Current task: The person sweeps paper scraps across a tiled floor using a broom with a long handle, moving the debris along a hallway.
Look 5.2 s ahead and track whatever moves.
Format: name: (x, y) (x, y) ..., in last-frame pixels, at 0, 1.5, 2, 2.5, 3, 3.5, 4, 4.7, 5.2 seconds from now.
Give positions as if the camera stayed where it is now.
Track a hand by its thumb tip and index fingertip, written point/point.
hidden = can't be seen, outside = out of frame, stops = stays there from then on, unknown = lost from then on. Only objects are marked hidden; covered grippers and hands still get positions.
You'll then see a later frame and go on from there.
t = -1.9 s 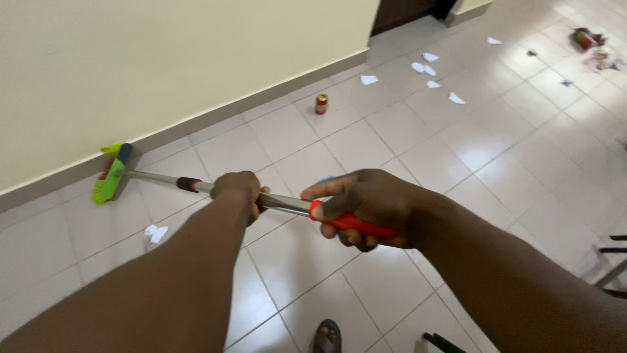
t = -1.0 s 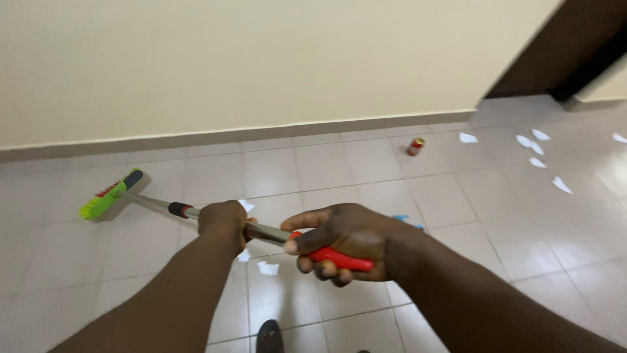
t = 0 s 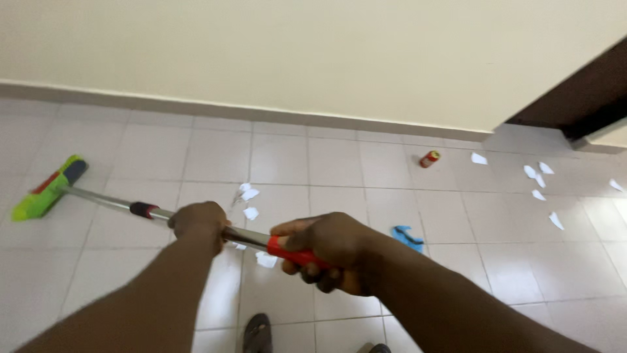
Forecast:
green broom with red-gripped metal handle: (165, 216) (224, 182) (205, 160) (283, 158) (466, 170) (391, 156) (196, 143) (237, 140) (403, 163)
left hand: (225, 234)/(216, 235) (249, 182)/(249, 189) (228, 166)/(237, 175) (293, 162)/(292, 170) (466, 166)/(460, 176) (401, 159)/(377, 171) (214, 146)/(220, 151) (255, 149)/(257, 157) (393, 172)/(397, 179)
right hand: (290, 240)/(276, 235) (336, 186)/(323, 182) (309, 177)/(302, 179) (411, 188)/(392, 188) outside (602, 207)/(544, 196) (316, 178)/(296, 158) (340, 185)/(324, 167) (567, 221)/(523, 200)

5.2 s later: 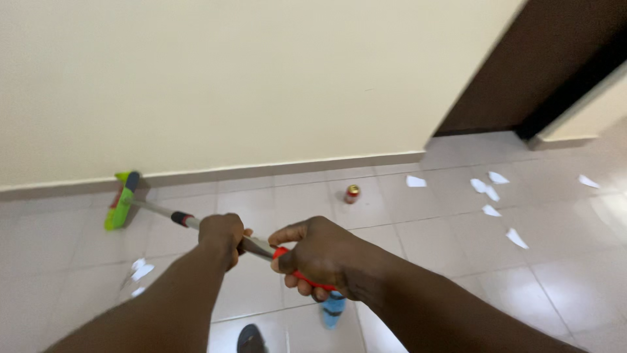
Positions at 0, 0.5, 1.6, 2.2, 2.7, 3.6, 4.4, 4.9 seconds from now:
green broom with red-gripped metal handle: (194, 224) (355, 255) (10, 239) (92, 251) (215, 223) outside outside outside
left hand: (235, 223)/(243, 229) (388, 249)/(393, 258) (86, 231)/(89, 243) (160, 242)/(167, 249) (267, 201)/(274, 209) outside outside outside
right hand: (279, 265)/(277, 246) (513, 339)/(481, 300) (79, 281)/(98, 267) (150, 273)/(156, 279) (355, 250)/(349, 218) outside outside unknown

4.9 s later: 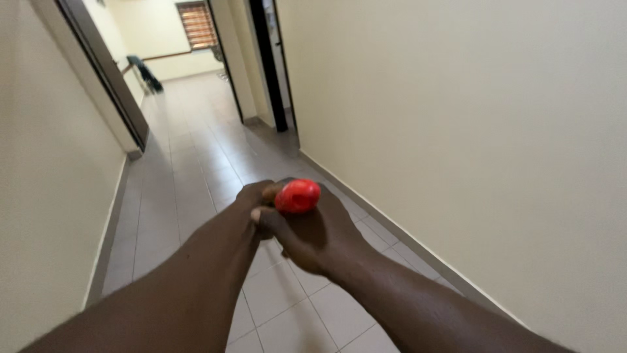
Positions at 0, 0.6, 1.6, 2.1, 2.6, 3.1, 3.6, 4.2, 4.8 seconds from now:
green broom with red-gripped metal handle: (289, 199) (234, 189) (178, 92) (264, 90) (304, 66) (269, 58) (314, 61) (390, 35) (381, 28)
dark brown wooden door: (284, 64) (284, 64) (284, 64) (284, 64) (284, 64) (284, 64) (284, 64) (284, 64) (371, 11)
left hand: (281, 182)/(299, 191) (252, 182)/(253, 188) (196, 108)/(190, 111) (270, 89)/(281, 93) (310, 35)/(320, 39) (281, 46)/(289, 51) (322, 62)/(328, 66) (390, 53)/(396, 58) (385, 47)/(389, 52)
right hand: (260, 212)/(262, 205) (218, 178)/(209, 179) (169, 80)/(168, 77) (258, 83)/(259, 82) (296, 58)/(297, 57) (262, 42)/(267, 46) (297, 45)/(300, 45) (370, 29)/(372, 26) (361, 22)/(365, 20)

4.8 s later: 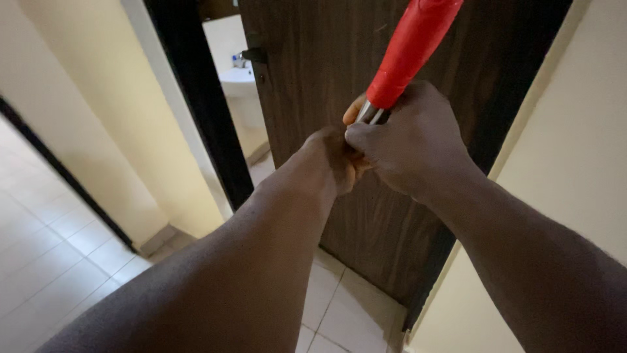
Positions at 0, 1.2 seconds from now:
green broom with red-gripped metal handle: (371, 115) (328, 87)
dark brown wooden door: (358, 83) (391, 67)
left hand: (353, 135)/(368, 147) (327, 106)/(338, 118)
right hand: (351, 133)/(356, 121) (278, 77)/(291, 70)

